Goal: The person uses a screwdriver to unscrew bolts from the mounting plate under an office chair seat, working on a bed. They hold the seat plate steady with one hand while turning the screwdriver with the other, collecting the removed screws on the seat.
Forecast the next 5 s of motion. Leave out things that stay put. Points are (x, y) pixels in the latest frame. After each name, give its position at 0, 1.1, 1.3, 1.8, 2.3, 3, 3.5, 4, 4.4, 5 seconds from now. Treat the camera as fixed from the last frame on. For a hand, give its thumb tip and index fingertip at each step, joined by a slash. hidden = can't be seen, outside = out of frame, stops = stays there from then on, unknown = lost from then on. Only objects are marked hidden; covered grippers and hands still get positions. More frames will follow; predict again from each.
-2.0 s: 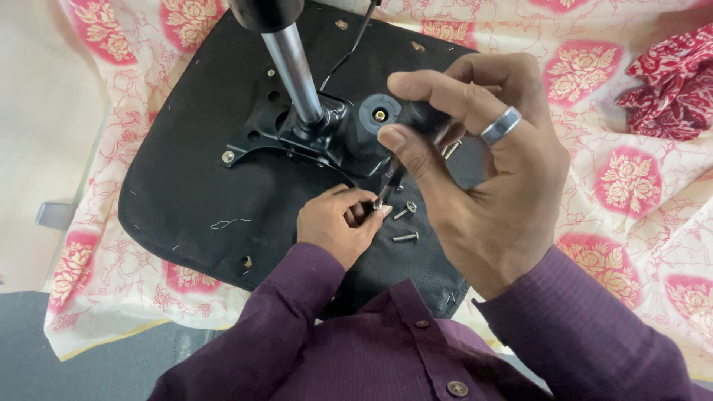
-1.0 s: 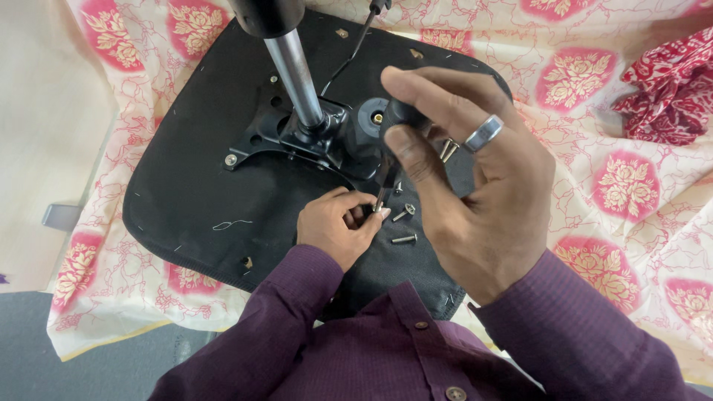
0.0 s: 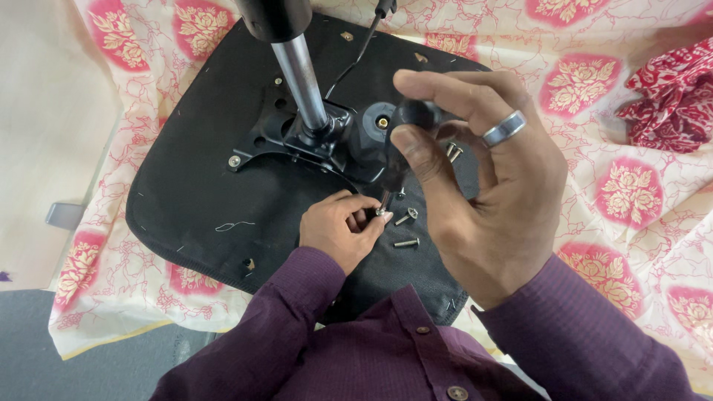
black-handled screwdriver: (402, 145) (385, 132) (377, 117) (391, 109) (391, 102) (362, 88) (358, 58) (369, 44) (383, 49) (373, 51)
silver bolt: (380, 212) (374, 202) (372, 201) (373, 196) (370, 194) (363, 188) (363, 181) (366, 178) (371, 173) (367, 180)
left hand: (386, 221)/(377, 210) (381, 212)/(370, 201) (379, 210)/(370, 198) (386, 204)/(374, 192) (384, 201)/(373, 189) (374, 194)/(364, 185) (374, 188)/(363, 177) (377, 185)/(367, 174) (381, 179)/(371, 168) (374, 189)/(368, 174)
right hand: (401, 142)/(408, 92) (373, 136)/(378, 75) (389, 118)/(377, 36) (374, 101)/(384, 33) (359, 111)/(381, 56) (343, 92)/(343, 20) (373, 58)/outside (386, 45)/outside (376, 53)/outside (356, 79)/outside

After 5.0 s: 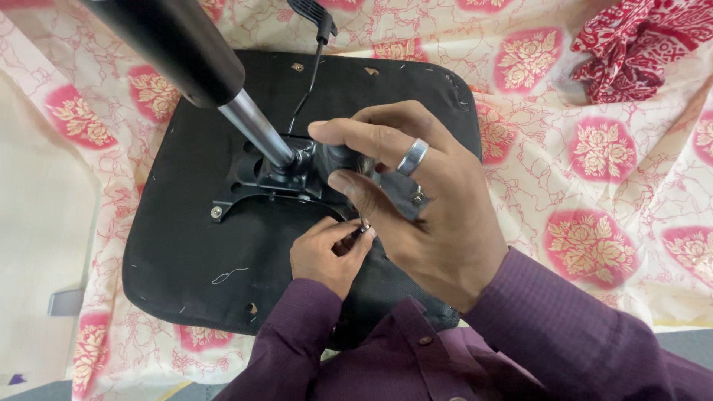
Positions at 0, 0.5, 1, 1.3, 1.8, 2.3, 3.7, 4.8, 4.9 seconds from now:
black-handled screwdriver: (344, 165) (329, 177) (332, 164) (317, 185) (322, 167) (319, 178) (321, 173) (327, 162) (330, 156)
left hand: (373, 234)/(364, 220) (364, 241)/(355, 233) (365, 239)/(357, 231) (360, 248)/(352, 242) (356, 238)/(349, 237) (365, 238)/(354, 234) (365, 232)/(352, 230) (364, 231)/(354, 222) (364, 233)/(353, 223)
right hand: (335, 185)/(316, 126) (310, 199)/(299, 141) (339, 179)/(313, 110) (289, 216)/(279, 156) (312, 193)/(283, 144) (296, 204)/(272, 148) (303, 195)/(282, 138) (303, 176)/(289, 119) (318, 168)/(299, 106)

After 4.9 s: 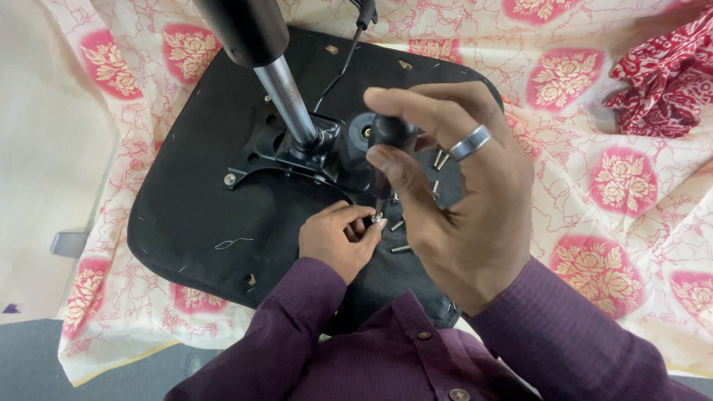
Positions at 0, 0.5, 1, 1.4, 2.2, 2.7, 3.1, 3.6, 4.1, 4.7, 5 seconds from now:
black-handled screwdriver: (389, 147) (396, 153) (388, 150) (391, 156) (397, 172) (403, 163) (393, 156) (395, 156) (388, 148) (399, 138) (444, 121)
right hand: (373, 156)/(374, 98) (368, 152)/(386, 109) (400, 154)/(390, 97) (377, 166)/(379, 110) (376, 187)/(381, 121) (385, 168)/(403, 112) (377, 165)/(391, 111) (384, 170)/(384, 107) (377, 163)/(372, 91) (382, 146)/(397, 81) (433, 117)/(454, 56)

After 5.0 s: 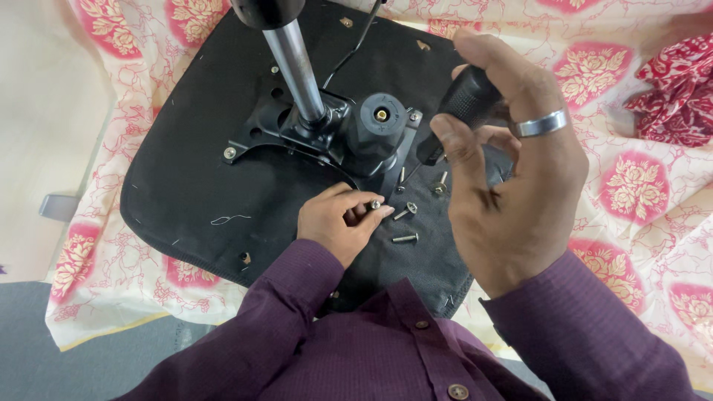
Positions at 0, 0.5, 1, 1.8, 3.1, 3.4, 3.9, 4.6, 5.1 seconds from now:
black-handled screwdriver: (455, 120) (487, 121) (516, 114) (536, 143) (696, 108) outside outside outside (654, 0)
silver bolt: (375, 205) (370, 194) (401, 195) hidden (418, 196) stops
left hand: (387, 214)/(379, 202) (386, 201)/(368, 198) (409, 202)/(410, 187) (413, 191)/(417, 184) (458, 210)/(445, 177) (446, 78)/(492, 81) outside outside outside
right hand: (444, 115)/(472, 56) (476, 121)/(514, 57) (512, 120)/(554, 53) (522, 137)/(574, 80) (672, 112)/outside outside outside outside (647, 17)/outside

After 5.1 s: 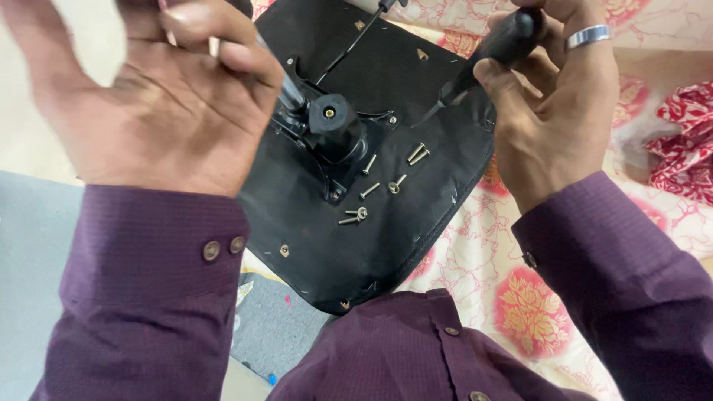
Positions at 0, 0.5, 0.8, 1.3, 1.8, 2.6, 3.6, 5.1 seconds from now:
black-handled screwdriver: (486, 60) (420, 40) (416, 33) (401, 35) (372, 25) (377, 20) (385, 19) (392, 19)
left hand: (52, 0)/outside (419, 156)/(401, 130) (421, 160)/(390, 119) (422, 155)/(391, 111) (414, 168)/(401, 129) (415, 183)/(417, 140) (416, 180)/(417, 146) (421, 175)/(422, 141)
right hand: (488, 73)/(522, 18) (434, 46)/(438, 4) (428, 41)/outside (408, 36)/outside (370, 34)/outside (365, 19)/outside (371, 10)/outside (383, 13)/outside

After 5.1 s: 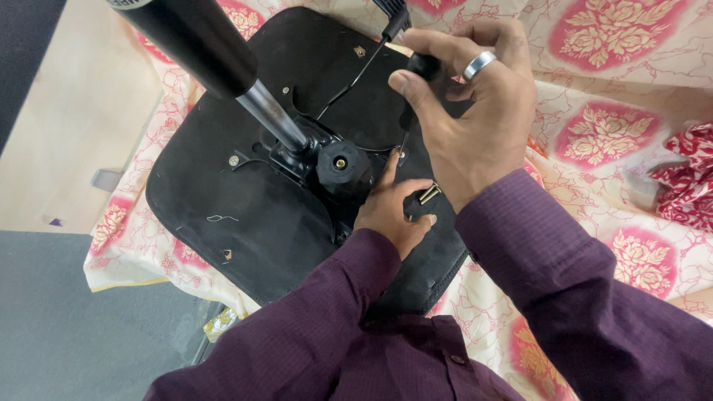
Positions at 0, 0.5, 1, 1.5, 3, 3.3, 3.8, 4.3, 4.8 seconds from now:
black-handled screwdriver: (414, 87) (412, 90) (421, 86) (507, 116) (500, 154) (480, 174) (489, 162) (486, 166) (491, 168)
left hand: (432, 221)/(430, 184) (430, 221)/(428, 186) (432, 220)/(430, 186) (432, 217)/(431, 182) (430, 209)/(430, 173) stops
right hand: (403, 80)/(415, 38) (403, 83)/(414, 45) (414, 93)/(422, 41) (514, 96)/(557, 69) (534, 128)/(546, 134) (508, 167)/(514, 168) (524, 138)/(532, 150) (523, 139)/(532, 150) (535, 144)/(543, 160)

